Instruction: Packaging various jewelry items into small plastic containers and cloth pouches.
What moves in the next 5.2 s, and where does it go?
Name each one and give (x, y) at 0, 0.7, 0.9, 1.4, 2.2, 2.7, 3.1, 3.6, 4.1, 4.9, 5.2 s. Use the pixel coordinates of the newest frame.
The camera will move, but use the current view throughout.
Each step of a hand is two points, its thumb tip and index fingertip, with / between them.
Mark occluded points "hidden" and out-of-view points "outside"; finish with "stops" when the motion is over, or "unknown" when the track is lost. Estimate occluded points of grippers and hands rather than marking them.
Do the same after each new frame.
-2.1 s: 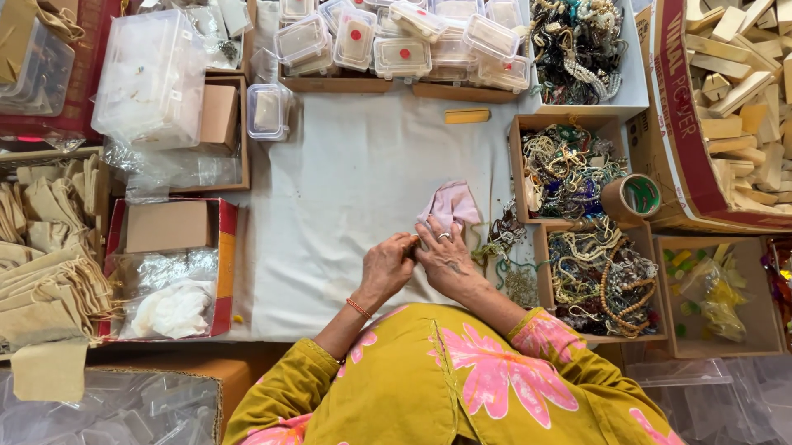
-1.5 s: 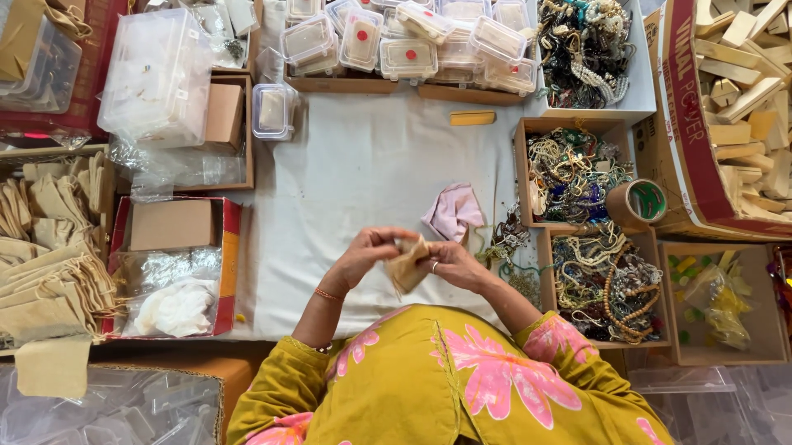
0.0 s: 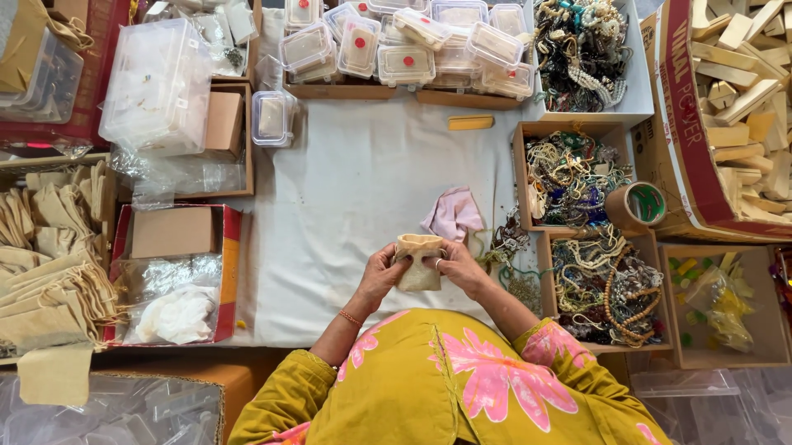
beige cloth drawstring pouch: (418, 262) (405, 258) (413, 256) (340, 213) (319, 223) (319, 223) (319, 223) (319, 223) (319, 223) (322, 221) (326, 221)
clear plastic container with red dot: hidden hidden hidden hidden hidden hidden hidden (132, 410) (248, 283) (358, 260) (358, 260)
left hand: (410, 257)/(416, 250) (394, 256)/(403, 251) (390, 243)/(406, 244) (333, 225)/(329, 214) (288, 256)/(280, 247) (142, 361)/(101, 365) (195, 395)/(146, 400) (97, 426)/(75, 427) (210, 288)/(206, 273) (305, 239)/(287, 223) (313, 242)/(284, 215)
right hand: (427, 261)/(418, 249) (422, 272)/(412, 253) (427, 264)/(419, 252) (435, 261)/(431, 256) (440, 255)/(434, 255) stops

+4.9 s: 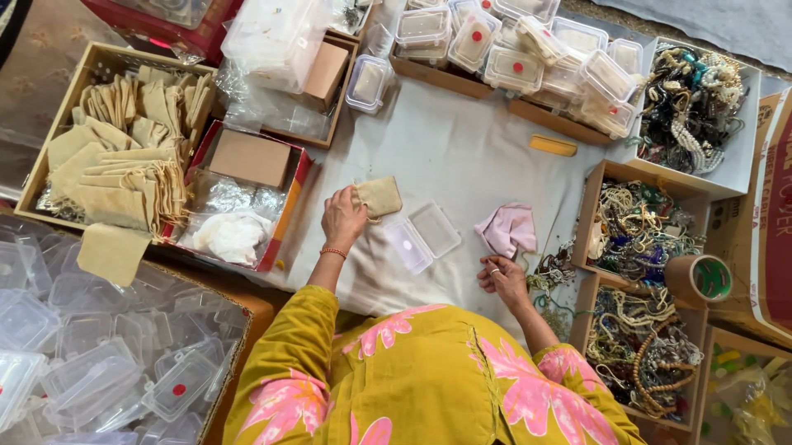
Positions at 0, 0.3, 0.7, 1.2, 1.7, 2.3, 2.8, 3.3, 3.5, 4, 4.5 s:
beige cloth drawstring pouch: (377, 197) (380, 198) (398, 195) (466, 245) (466, 256) (444, 257) (436, 258) (428, 258) (439, 256) (442, 250) (446, 247)
clear plastic container with red dot: (418, 237) (418, 237) (418, 237) (418, 237) (434, 236) (445, 224) stops
left hand: (363, 207)/(351, 187) (368, 213)/(350, 179) (396, 206)/(394, 200) (466, 270)/(477, 255) (427, 267)/(415, 276) (425, 231)/(436, 221) (422, 246)/(406, 215) (415, 235)/(421, 230) (415, 237)/(420, 231) (418, 239)/(420, 231) (420, 244)/(403, 215)
right hand: (488, 262)/(481, 262) (488, 264)/(481, 263) (485, 265)/(478, 267) (470, 258)/(460, 254) (478, 259)/(469, 254) (462, 255)/(454, 253) (456, 256)/(460, 244) (440, 255)/(438, 256) (460, 252)/(463, 251) (465, 243)/(469, 241) (470, 241)/(476, 235)

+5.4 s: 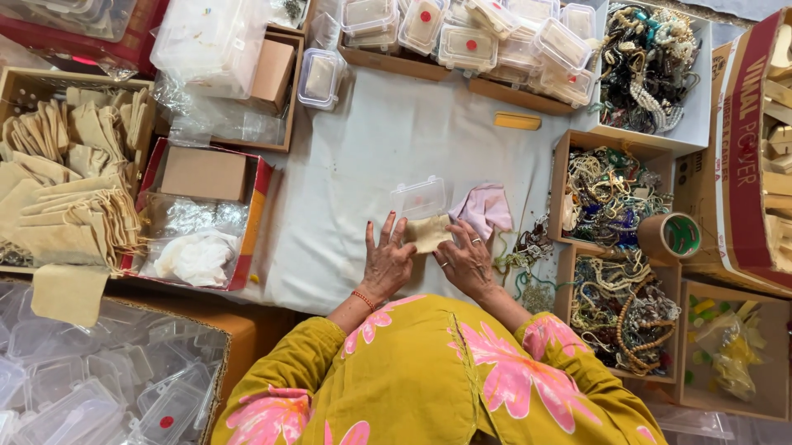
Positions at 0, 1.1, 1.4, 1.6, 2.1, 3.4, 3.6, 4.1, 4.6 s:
clear plastic container with red dot: (423, 216) (424, 214) (422, 214) (422, 214) (422, 214) (423, 219) (432, 230) stops
left hand: (409, 256)/(411, 252) (420, 248)/(411, 226) (418, 248)/(409, 225) (418, 248)/(408, 225) (417, 248)/(409, 225) (409, 227)/(395, 199) (416, 249)/(414, 226) (412, 255)/(414, 231) (410, 260)/(417, 236)
right hand: (438, 252)/(443, 246) (449, 241)/(446, 236) (449, 222)/(448, 209) (456, 231)/(449, 221) (440, 238)/(441, 235) (437, 243)/(441, 239) (441, 245)/(442, 235) (453, 256)/(440, 241) (465, 254)/(457, 236)

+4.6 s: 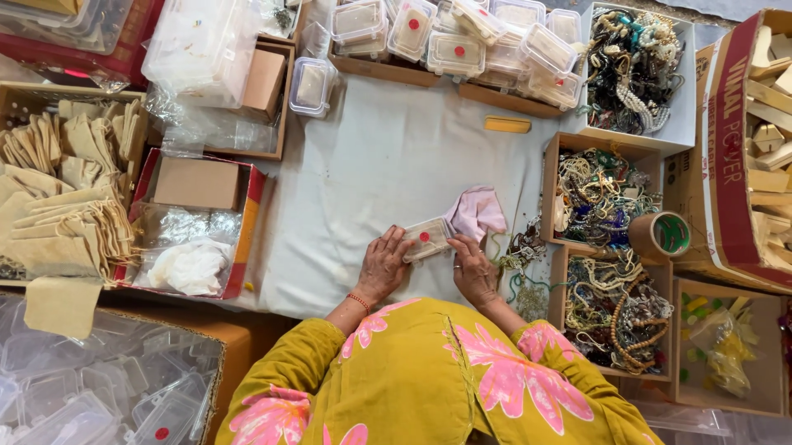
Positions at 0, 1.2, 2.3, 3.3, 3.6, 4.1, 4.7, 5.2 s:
beige cloth drawstring pouch: (426, 240) hidden (406, 215) stops
clear plastic container with red dot: (426, 239) (403, 221) (406, 214) stops
clear plastic container with lilac rim: (548, 49) (548, 49) (548, 49) (548, 49) (548, 49) (545, 41) (513, 10) (524, 12)
left hand: (405, 264)/(412, 241) (385, 226)/(386, 205) (346, 172)/(333, 152) stops
right hand: (460, 257)/(451, 240) (424, 234)/(422, 220) (409, 250)/(407, 238) (567, 33)/(573, 24) (554, 49)/(569, 35) (535, 66)/(553, 18) (524, 34)/outside outside

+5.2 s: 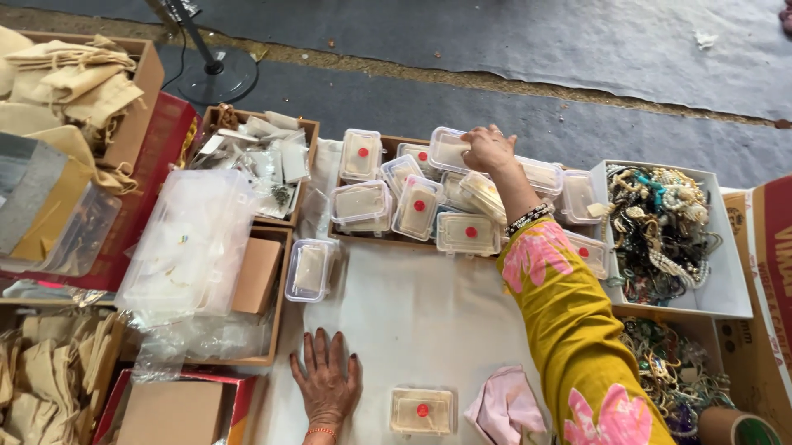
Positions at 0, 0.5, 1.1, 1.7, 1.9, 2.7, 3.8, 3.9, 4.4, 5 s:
clear plastic container with red dot: (485, 197) (485, 197) (485, 197) (485, 197) (485, 197) (485, 197) (484, 191) (485, 192) (467, 256) (454, 361)
clear plastic container with red dot: (418, 208) (409, 261) (409, 274) stops
clear plastic container with red dot: (468, 234) (468, 234) (468, 234) (468, 234) (468, 234) (468, 234) (468, 234) (468, 234) (441, 280) (446, 318)
clear plastic container with red dot: (401, 176) (398, 170) (399, 149) (389, 148) (389, 149) (396, 148) stops
right hand: (463, 157)/(462, 139) (392, 192)/(405, 157) (407, 157)/(380, 129) (388, 165)/(376, 128) (389, 171)/(376, 129) (433, 155)/(435, 128) (457, 192)/(465, 161) (462, 202)/(472, 172) (450, 280)/(453, 241) (363, 231)/(361, 177)

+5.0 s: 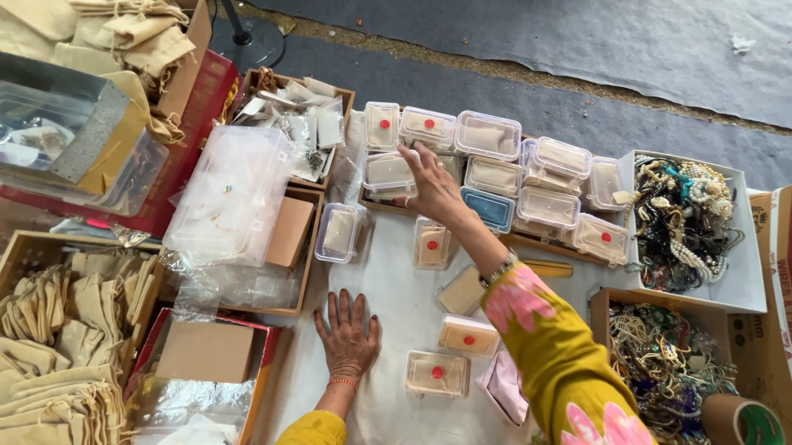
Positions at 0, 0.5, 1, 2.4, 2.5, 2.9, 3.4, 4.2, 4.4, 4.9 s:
beige cloth drawstring pouch: (438, 373) (438, 373) (438, 373) (438, 373) (438, 373) (438, 373) (438, 373) (438, 373) (438, 373) (476, 309)
clear plastic container with red dot: (438, 373) (438, 373) (438, 373) (438, 373) (438, 373) (438, 373) (438, 373) (438, 373) (438, 373) (475, 309)
clear plastic container with red dot: (469, 335) (469, 335) (469, 335) (469, 335) (469, 335) (469, 335) (456, 246) (397, 182) stops
clear plastic container with lilac rim: (390, 172) (399, 205) (407, 187) (440, 160) stops
clear plastic container: (390, 190) (397, 222) (389, 275) stops
right hand: (394, 201)/(397, 149) (405, 233)/(417, 193) (417, 218)/(424, 176) unknown

